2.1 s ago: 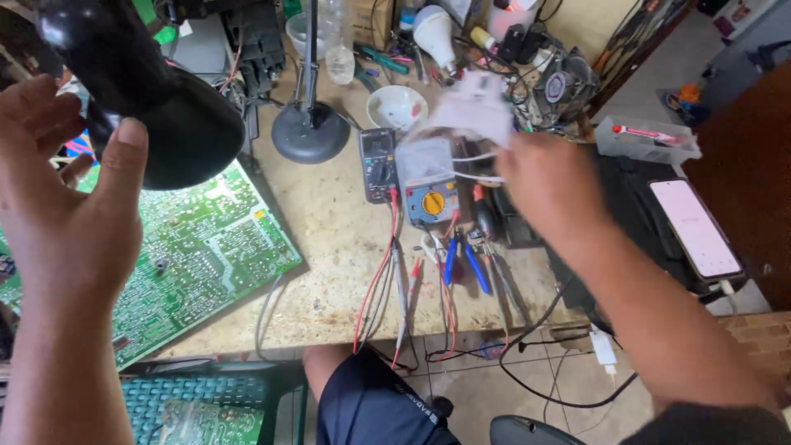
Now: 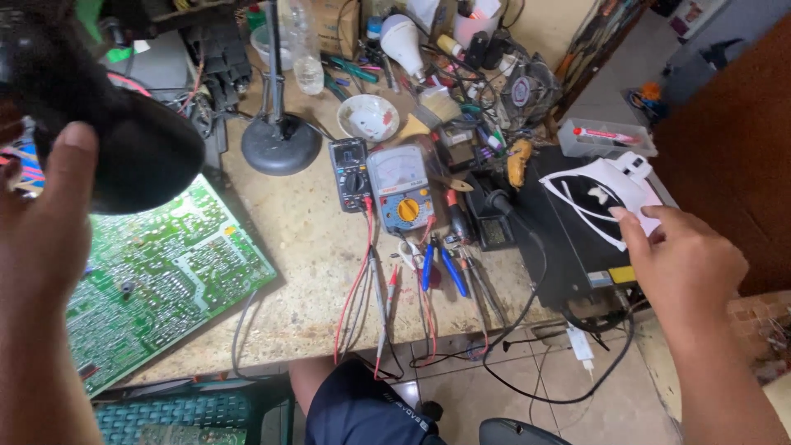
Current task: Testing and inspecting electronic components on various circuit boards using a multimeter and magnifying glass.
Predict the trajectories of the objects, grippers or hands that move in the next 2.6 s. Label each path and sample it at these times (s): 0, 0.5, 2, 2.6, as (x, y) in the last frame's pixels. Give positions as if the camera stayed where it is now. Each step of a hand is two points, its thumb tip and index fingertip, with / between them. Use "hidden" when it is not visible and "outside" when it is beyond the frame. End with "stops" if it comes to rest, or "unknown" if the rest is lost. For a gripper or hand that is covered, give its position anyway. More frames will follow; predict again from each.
black desk lamp: hidden (136, 114) (167, 222) (152, 288)
white magnifying glasses: (606, 195) (547, 194) (547, 194) hidden
right hand: (612, 214)/(635, 213) (277, 134)/(292, 102) (341, 268)/(346, 277) (315, 274)/(312, 268)

